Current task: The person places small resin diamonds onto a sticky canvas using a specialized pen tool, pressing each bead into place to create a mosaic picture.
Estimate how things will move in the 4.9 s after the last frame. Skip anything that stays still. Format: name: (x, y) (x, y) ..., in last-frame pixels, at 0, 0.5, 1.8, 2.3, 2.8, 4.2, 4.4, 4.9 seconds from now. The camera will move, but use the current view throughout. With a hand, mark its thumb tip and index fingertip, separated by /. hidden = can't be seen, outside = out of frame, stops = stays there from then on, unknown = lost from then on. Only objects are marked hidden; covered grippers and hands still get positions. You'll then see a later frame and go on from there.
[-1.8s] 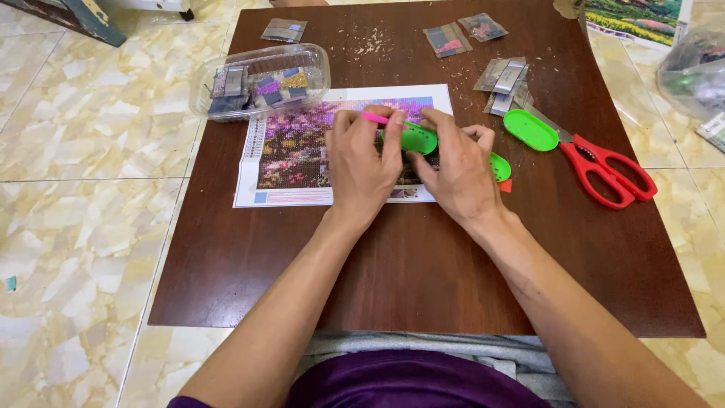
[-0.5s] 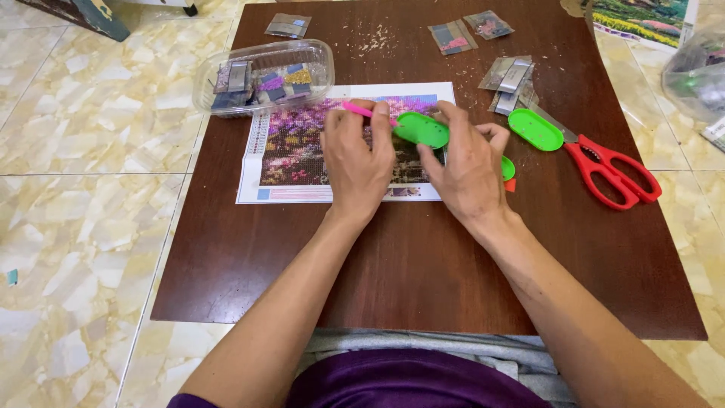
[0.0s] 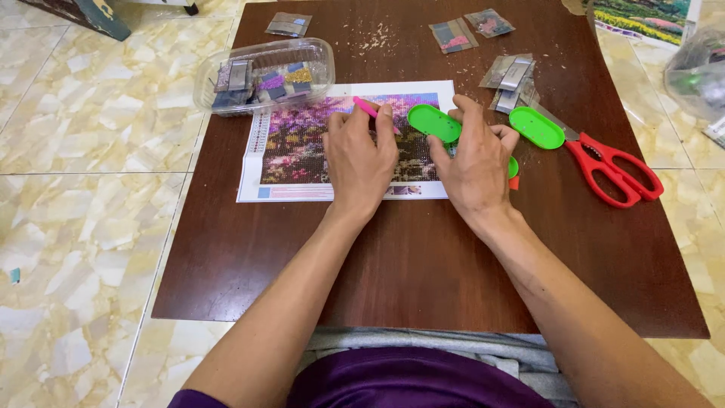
pink diamond painting pen: (373, 111) (376, 114) (377, 114) (376, 114) (349, 110) (397, 123) stops
green oval bead tray: (434, 124) (434, 125) (435, 124) (435, 125) (433, 124) (416, 136) stops
left hand: (384, 110)/(388, 125) (383, 113)/(388, 126) (384, 112)/(389, 127) (383, 112)/(388, 126) (354, 101)/(367, 116) (413, 125)/(410, 134) stops
right hand: (433, 141)/(454, 101) (434, 142)/(454, 100) (436, 140)/(456, 101) (435, 141)/(456, 100) (433, 143)/(451, 102) (423, 156)/(427, 111) stops

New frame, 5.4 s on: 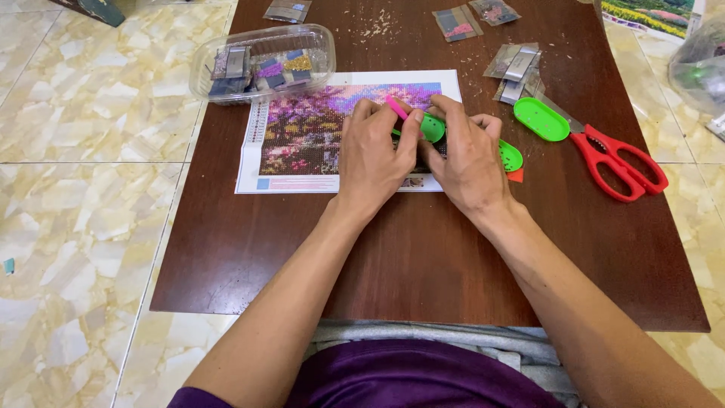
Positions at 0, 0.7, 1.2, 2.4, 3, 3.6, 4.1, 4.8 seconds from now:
pink diamond painting pen: (401, 112) (370, 104) (367, 103) (391, 104) (373, 103) (355, 101) (337, 102) (338, 102)
green oval bead tray: (419, 126) (429, 117) (432, 116) (434, 116) (431, 116) (437, 114) (434, 116) (448, 111)
left hand: (417, 115)/(412, 123) (377, 98)/(384, 111) (375, 99)/(382, 115) (400, 105)/(396, 124) (381, 99)/(387, 118) (362, 93)/(374, 111) (343, 91)/(355, 105) (345, 91)/(355, 106)
right hand: (425, 146)/(431, 100) (430, 137)/(448, 92) (431, 136)/(451, 94) (432, 135)/(453, 92) (431, 136)/(451, 94) (435, 133)/(456, 90) (435, 134)/(454, 93) (447, 130)/(470, 89)

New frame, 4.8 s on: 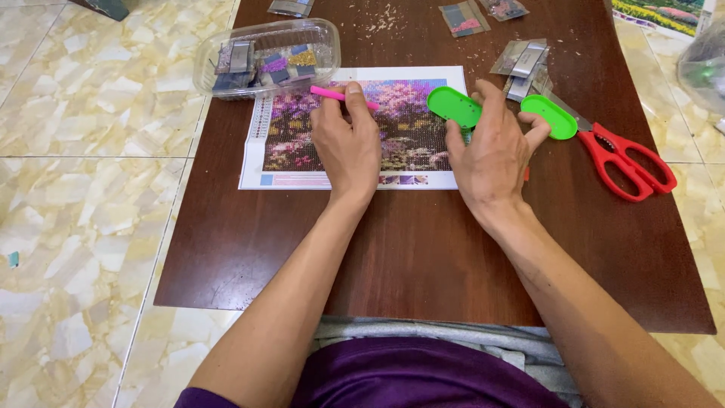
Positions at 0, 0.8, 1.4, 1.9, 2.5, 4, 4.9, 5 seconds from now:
pink diamond painting pen: (343, 97) (346, 98) (343, 95) (334, 113) stops
green oval bead tray: (454, 108) (451, 108) (431, 118) (430, 116) (429, 116) (429, 138) (440, 135) (440, 135)
left hand: (351, 87)/(360, 102) (352, 84)/(362, 99) (349, 84)/(360, 99) (337, 104)/(349, 115) (341, 106)/(355, 125) (339, 107)/(348, 122) stops
right hand: (453, 128)/(477, 85) (452, 128)/(473, 89) (434, 136)/(448, 96) (432, 136)/(447, 91) (429, 134)/(443, 90) (433, 159)/(445, 116) (440, 159)/(454, 112) (440, 159)/(454, 112)

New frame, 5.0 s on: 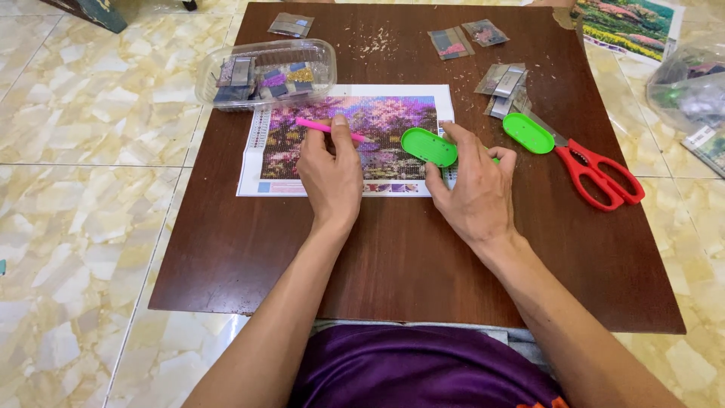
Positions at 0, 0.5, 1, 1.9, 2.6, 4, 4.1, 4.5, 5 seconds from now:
pink diamond painting pen: (330, 129) (329, 130) (330, 130) (377, 143) (376, 143) (377, 141) (377, 141) (391, 147) (395, 150)
green oval bead tray: (429, 147) (437, 144) (441, 143) (426, 152) (426, 153) (426, 152) (426, 153) (420, 157) (414, 161)
left hand: (333, 119)/(345, 132) (333, 119)/(344, 131) (336, 120)/(345, 132) (388, 140)/(390, 160) (384, 138)/(389, 159) (384, 140)/(389, 159) (384, 140)/(388, 157) (401, 142)/(404, 154) (413, 152)/(408, 163)
right hand: (430, 169)/(442, 126) (436, 165)/(452, 125) (440, 165)/(458, 126) (429, 173)/(439, 131) (429, 173)/(439, 130) (429, 173)/(439, 130) (429, 174)/(439, 129) (425, 177)/(430, 131) (423, 182)/(426, 133)

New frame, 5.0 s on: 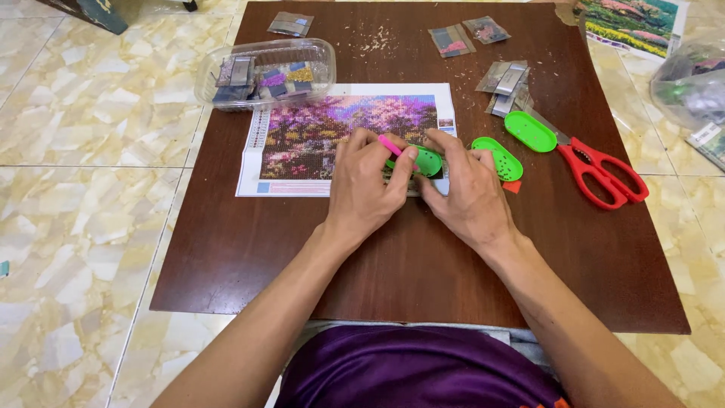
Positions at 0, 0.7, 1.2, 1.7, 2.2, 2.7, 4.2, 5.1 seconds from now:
pink diamond painting pen: (394, 150) (397, 150) (374, 140) (382, 139) (388, 141) (376, 138) (342, 133) (337, 136)
green oval bead tray: (415, 160) (415, 160) (423, 152) (426, 151) (425, 151) (424, 152) (426, 148) (433, 143)
left hand: (412, 151)/(408, 162) (413, 151)/(408, 162) (387, 137)/(389, 152) (393, 141)/(393, 158) (398, 143)/(396, 160) (387, 137)/(390, 153) (347, 125)/(357, 141) (343, 129)/(353, 142)
right hand: (424, 182)/(426, 132) (424, 181)/(426, 130) (425, 175)/(438, 126) (426, 172)/(441, 123) (427, 173)/(441, 124) (427, 172)/(442, 123) (430, 170)/(450, 122) (436, 166)/(459, 121)

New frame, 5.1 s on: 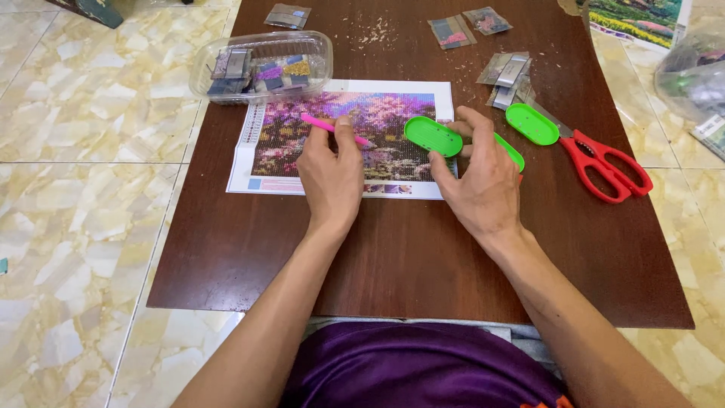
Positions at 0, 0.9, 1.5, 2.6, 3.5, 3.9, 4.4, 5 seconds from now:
pink diamond painting pen: (334, 129) (328, 137) (329, 135) (330, 135) (325, 139) stops
diamond painting canvas with pink trees: (343, 137) (338, 144) (338, 143) (337, 141) (338, 147) stops
left hand: (340, 121)/(351, 135) (337, 130)/(348, 142) (335, 129)/(349, 140) (335, 126)/(348, 140) (330, 129)/(343, 143) (326, 134)/(339, 149) stops

